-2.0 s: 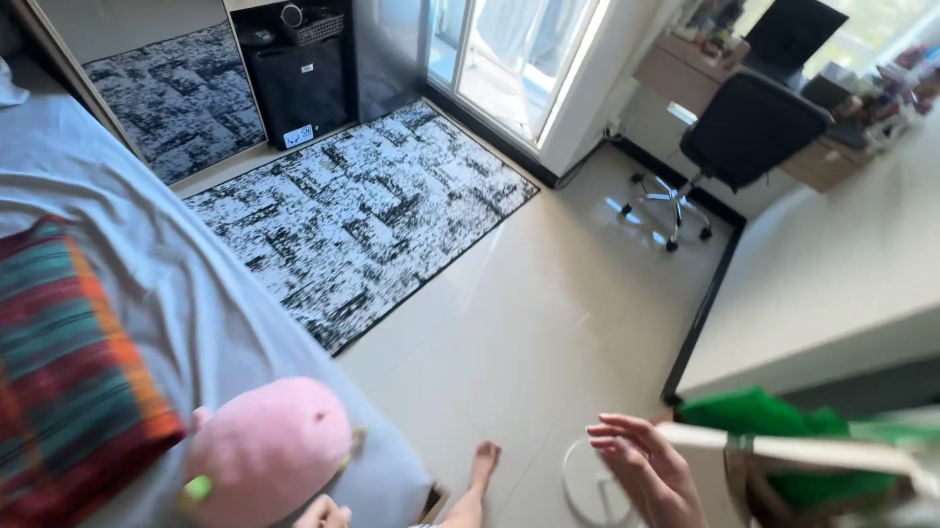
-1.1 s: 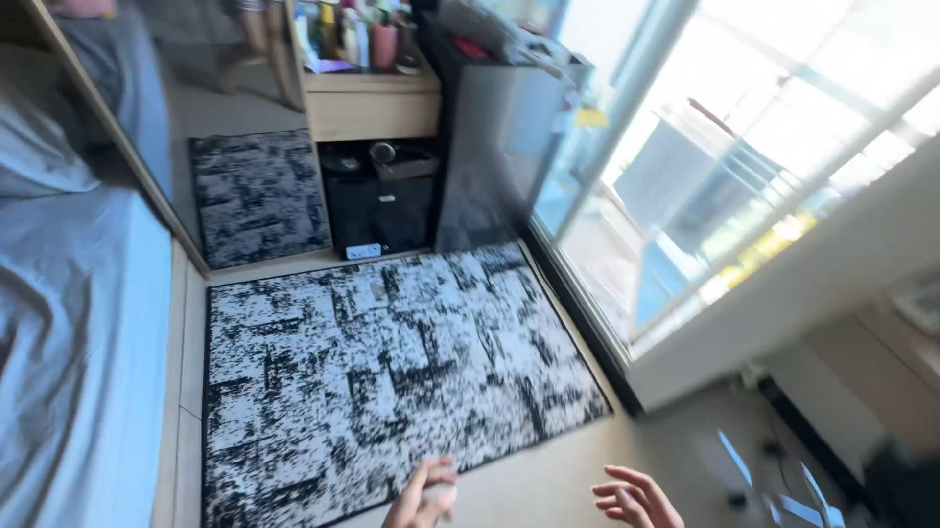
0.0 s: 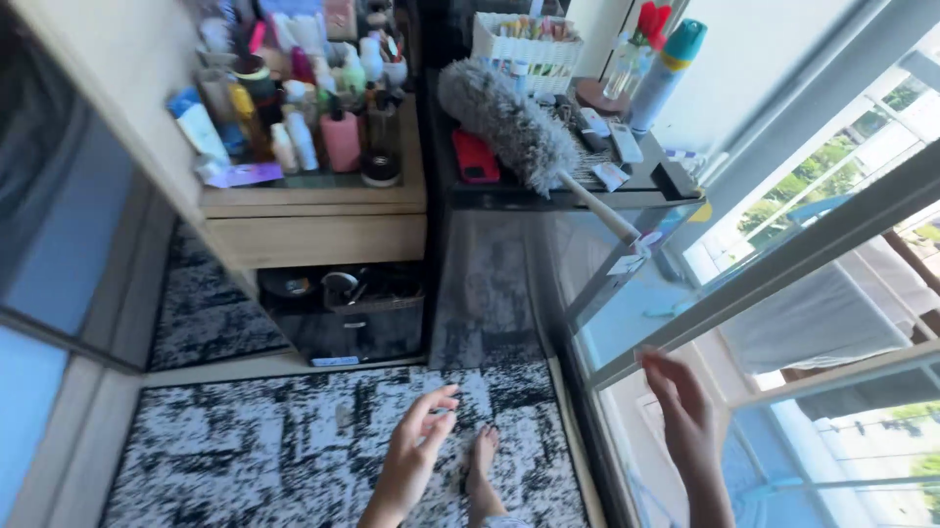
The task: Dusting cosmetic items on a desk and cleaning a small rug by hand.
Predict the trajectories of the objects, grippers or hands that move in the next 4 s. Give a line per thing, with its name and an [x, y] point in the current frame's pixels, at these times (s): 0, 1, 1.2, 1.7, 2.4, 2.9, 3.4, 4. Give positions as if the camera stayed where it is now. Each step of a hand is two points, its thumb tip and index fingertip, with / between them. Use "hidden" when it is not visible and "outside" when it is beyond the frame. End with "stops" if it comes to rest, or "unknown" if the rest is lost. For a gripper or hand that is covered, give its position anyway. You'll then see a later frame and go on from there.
gray fluffy duster: [521, 135] [575, 105] [587, 100] [611, 130] [609, 101] [575, 87] [551, 88] [579, 118]
red phone case: [474, 155] [474, 155] [513, 125] [535, 68] outside outside stops
left hand: [448, 420]/[451, 393] [526, 164]/[514, 145] [538, 141]/[504, 112] [552, 105]/[516, 87] [595, 22]/outside [503, 56]/[505, 60] [517, 123]/[491, 124] [510, 97]/[489, 86]
right hand: [648, 381]/[640, 363] [615, 204]/[618, 201] [626, 201]/[629, 202] [644, 223]/[651, 218] [646, 194]/[649, 192] [635, 165]/[635, 165] [599, 156]/[596, 155] [633, 203]/[635, 205]

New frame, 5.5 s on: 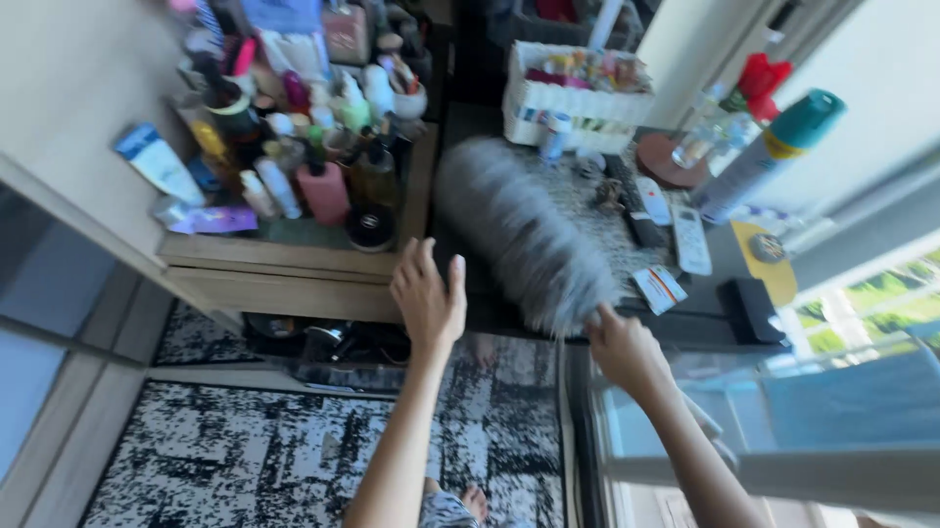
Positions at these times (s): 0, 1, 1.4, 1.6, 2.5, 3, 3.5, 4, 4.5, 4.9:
gray fluffy duster: [532, 242] [523, 301] [557, 292] [539, 284] [553, 243] [513, 295] [530, 261] [478, 212] [503, 251] [536, 273]
left hand: [457, 261]/[427, 240] [443, 256]/[417, 237] [442, 254]/[415, 236] [448, 250]/[420, 234] [443, 257]/[418, 238] [435, 261]/[410, 243] [437, 256]/[412, 237] [433, 257]/[416, 263] [416, 256]/[389, 247] [416, 259]/[392, 251]
right hand: [592, 321]/[599, 311] [608, 367]/[618, 363] [628, 373]/[631, 372] [610, 373]/[611, 370] [578, 340]/[587, 341] [595, 376]/[594, 374] [584, 346]/[587, 335] [550, 271]/[556, 268] [572, 329]/[573, 320] [622, 345]/[624, 348]

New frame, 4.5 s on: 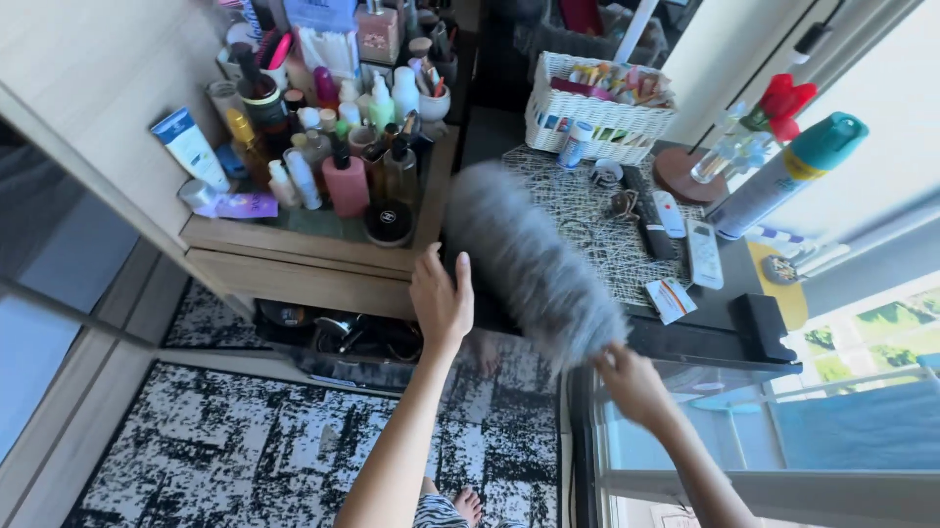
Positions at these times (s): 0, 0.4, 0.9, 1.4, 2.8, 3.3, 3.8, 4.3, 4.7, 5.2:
gray fluffy duster: [540, 267] [568, 295] [579, 226] [542, 244] [532, 276] [568, 302] [530, 327] [662, 375] [636, 470] outside
left hand: [463, 256]/[436, 243] [461, 259]/[438, 248] [464, 258]/[438, 249] [480, 243]/[451, 238] [453, 232]/[444, 214] [448, 236]/[433, 211] [465, 243]/[445, 218] [494, 243]/[472, 211] [508, 244]/[488, 215] [485, 255]/[469, 232]
right hand: [602, 355]/[602, 347] [648, 380]/[649, 385] [622, 303]/[625, 300] [630, 305]/[631, 311] [561, 359]/[570, 378] [552, 407]/[566, 416] [602, 447]/[608, 451] outside outside outside

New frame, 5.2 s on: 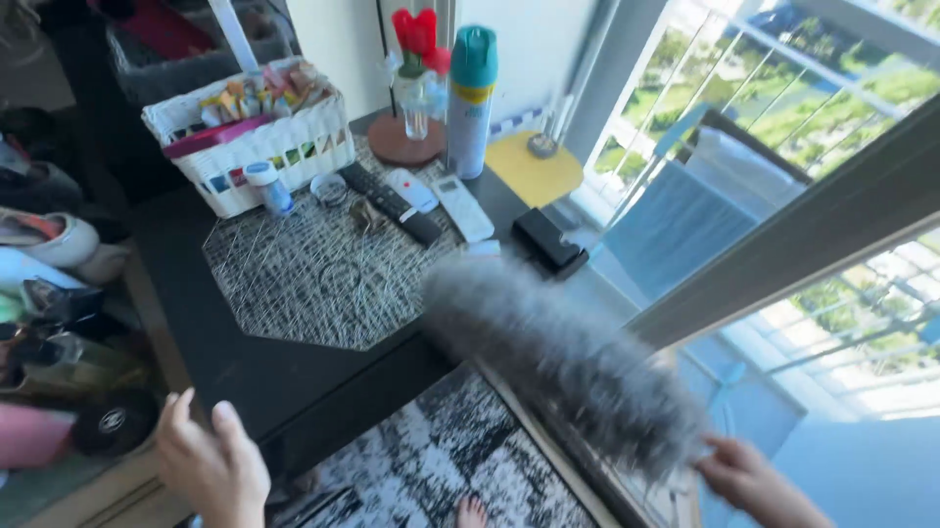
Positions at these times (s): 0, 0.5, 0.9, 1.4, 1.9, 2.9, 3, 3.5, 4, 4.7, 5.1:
gray fluffy duster: [573, 370] [588, 325] [570, 334] [585, 331] [463, 386] [392, 346] [424, 331] [487, 358] [477, 375] [333, 353] [266, 328]
left hand: [228, 401]/[189, 390] [237, 399]/[204, 386] [234, 397]/[201, 382] [233, 396]/[199, 383] [227, 395]/[199, 383] [224, 391]/[199, 383] [223, 391]/[200, 383] [226, 381]/[205, 379] [223, 381]/[197, 373] [206, 376]/[175, 364] [221, 372]/[184, 364]
right hand: [694, 466]/[687, 449] [678, 421]/[681, 418] [667, 416]/[668, 407] [661, 438]/[660, 440] [587, 457]/[588, 458] [508, 404]/[511, 392] [525, 400]/[527, 390] [601, 428]/[593, 416] [588, 439]/[576, 430] [453, 385]/[462, 370] [386, 360]/[387, 355]

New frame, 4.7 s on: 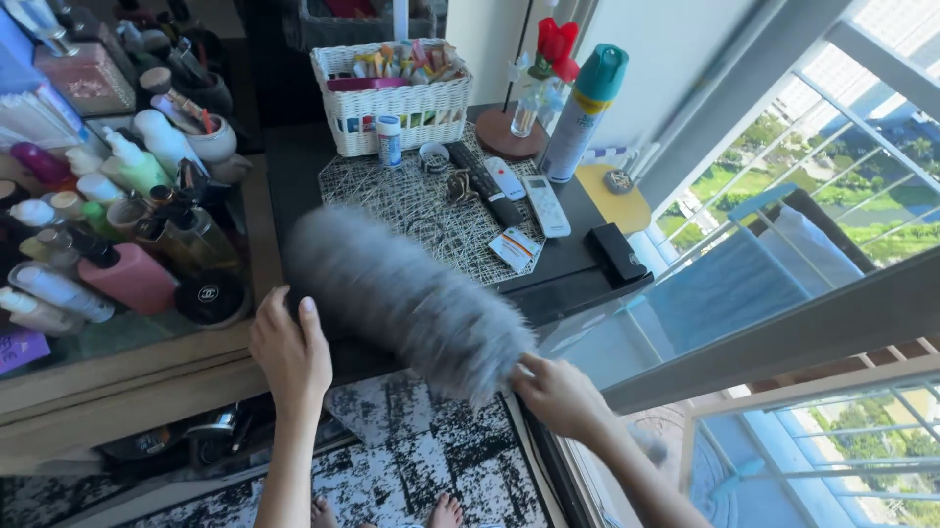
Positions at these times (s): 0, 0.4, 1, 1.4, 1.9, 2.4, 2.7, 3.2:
gray fluffy duster: [419, 305] [363, 271] [370, 317] [463, 315] [513, 308] [421, 232] [389, 236] [414, 266]
left hand: [311, 300]/[286, 287] [323, 300]/[292, 288] [324, 307]/[296, 292] [324, 303]/[299, 289] [329, 301]/[307, 288] [335, 301]/[314, 290] [334, 296]/[314, 288] [402, 373]/[395, 359]
right hand: [519, 360]/[526, 351] [459, 325]/[458, 322] [474, 353]/[481, 348] [565, 385]/[574, 379] [587, 399]/[597, 391] [495, 330]/[499, 311] [482, 308]/[484, 286] [676, 415]/[691, 419]

